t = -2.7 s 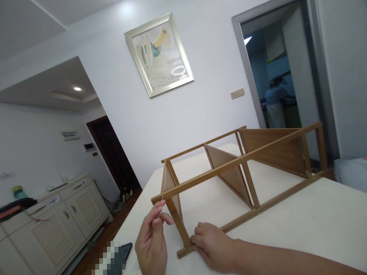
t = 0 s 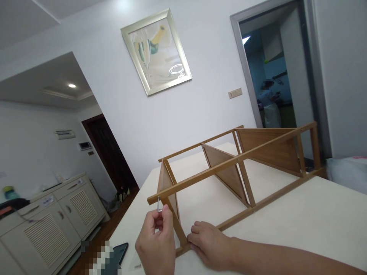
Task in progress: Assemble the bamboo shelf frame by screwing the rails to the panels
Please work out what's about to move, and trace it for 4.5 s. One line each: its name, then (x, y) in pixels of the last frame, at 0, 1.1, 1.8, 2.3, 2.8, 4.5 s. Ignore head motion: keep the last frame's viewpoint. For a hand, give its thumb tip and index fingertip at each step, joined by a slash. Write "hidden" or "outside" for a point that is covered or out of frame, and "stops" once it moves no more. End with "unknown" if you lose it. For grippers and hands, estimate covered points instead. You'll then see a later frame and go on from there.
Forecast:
bamboo shelf frame: (227, 174) (227, 174) (227, 174) (227, 174) (226, 171) (217, 170)
small metal hex key: (159, 205) (158, 208) (156, 206) (157, 215) (161, 196) hidden
left hand: (165, 205)/(165, 218) (161, 218)/(157, 205) (156, 217)/(158, 208) (155, 229)/(148, 217) (151, 194)/(159, 191) (212, 209)/(217, 195)
right hand: (194, 245)/(194, 248) (193, 242)/(194, 249) (192, 240)/(193, 248) (196, 240)/(194, 248) (202, 246)/(201, 253) unknown

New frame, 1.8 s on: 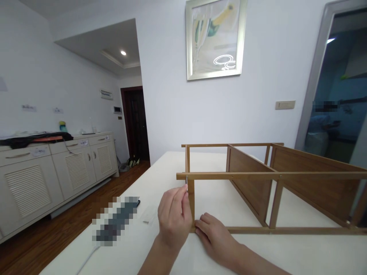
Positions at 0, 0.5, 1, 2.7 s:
bamboo shelf frame: (252, 183) (252, 183) (255, 183) (247, 178)
small metal hex key: (187, 185) (190, 193) (191, 178) hidden
left hand: (184, 194)/(190, 187) (184, 204)/(185, 191) (184, 172)/(189, 173) (251, 212)/(260, 202)
right hand: (199, 228)/(197, 234) (201, 229)/(197, 234) (206, 237)/(204, 242) unknown

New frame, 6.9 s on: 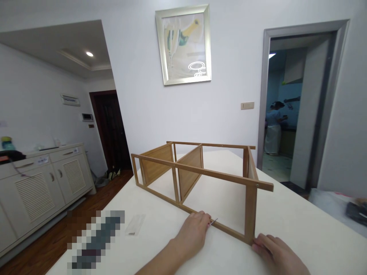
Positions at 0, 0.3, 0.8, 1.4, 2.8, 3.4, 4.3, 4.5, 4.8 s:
bamboo shelf frame: (191, 174) (187, 177) (179, 181) (180, 180) (181, 181) (179, 182) (181, 179) stops
small metal hex key: (213, 222) (215, 226) (216, 229) (247, 247) (272, 230) (264, 227) (264, 223) (265, 222) (268, 229)
left hand: (205, 223)/(211, 224) (206, 226)/(213, 226) (207, 229)/(214, 230) (237, 249)/(243, 256) (244, 240)/(246, 232) (232, 226)/(234, 231) (240, 220)/(245, 227) (235, 214)/(245, 222) (235, 214)/(244, 222)
right hand: (252, 241)/(255, 248) (257, 239)/(256, 244) (264, 241)/(257, 243) (269, 242)/(261, 236) (276, 237)/(271, 239) (268, 232)/(269, 237) (268, 226)/(269, 232) (269, 223)/(269, 229) (277, 234)/(273, 235)

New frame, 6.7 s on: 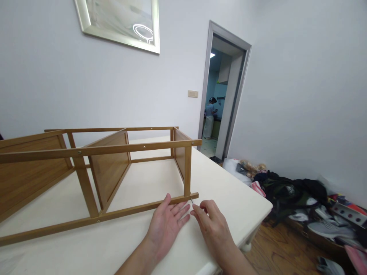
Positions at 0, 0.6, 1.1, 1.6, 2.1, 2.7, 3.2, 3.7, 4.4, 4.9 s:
right hand: (198, 210)/(192, 207) (200, 214)/(192, 204) (200, 216)/(191, 212) (203, 218)/(191, 210) (206, 218)/(192, 211) (199, 216)/(194, 211) (196, 220)/(194, 225) (198, 209)/(191, 202) (199, 211)/(200, 207) (198, 212)/(195, 210)

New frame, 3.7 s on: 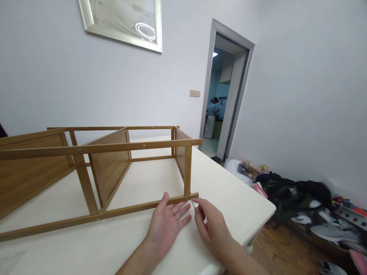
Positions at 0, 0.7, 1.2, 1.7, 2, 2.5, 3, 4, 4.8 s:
right hand: (198, 209)/(191, 202) (200, 211)/(201, 208) (199, 212)/(196, 211) (194, 206)/(196, 204) (195, 208)/(196, 206) (194, 214)/(191, 216) (197, 207)/(198, 218) (195, 210)/(196, 212) (195, 215)/(195, 225)

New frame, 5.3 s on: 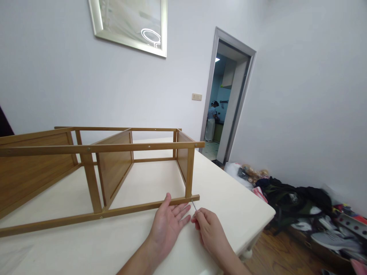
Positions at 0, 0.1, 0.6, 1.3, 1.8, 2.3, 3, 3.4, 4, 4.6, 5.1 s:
small metal hex key: (196, 208) (195, 209) (195, 208) (196, 209) (194, 208) (195, 209) (191, 209) (191, 210) (191, 210) (192, 201) (193, 201)
left hand: (171, 193)/(181, 197) (171, 193)/(180, 197) (170, 193)/(180, 197) (171, 193)/(181, 198) (171, 192)/(182, 198) (170, 193)/(182, 198) (169, 192)/(181, 198) (167, 192)/(182, 199) (171, 193)/(183, 200) (175, 195)/(183, 202) (178, 195)/(186, 207)
right hand: (195, 211)/(195, 223) (195, 211)/(194, 219) (195, 212)/(196, 214) (194, 213)/(196, 213) (196, 212)/(194, 222) (200, 210)/(196, 219) (197, 210)/(198, 219) unknown

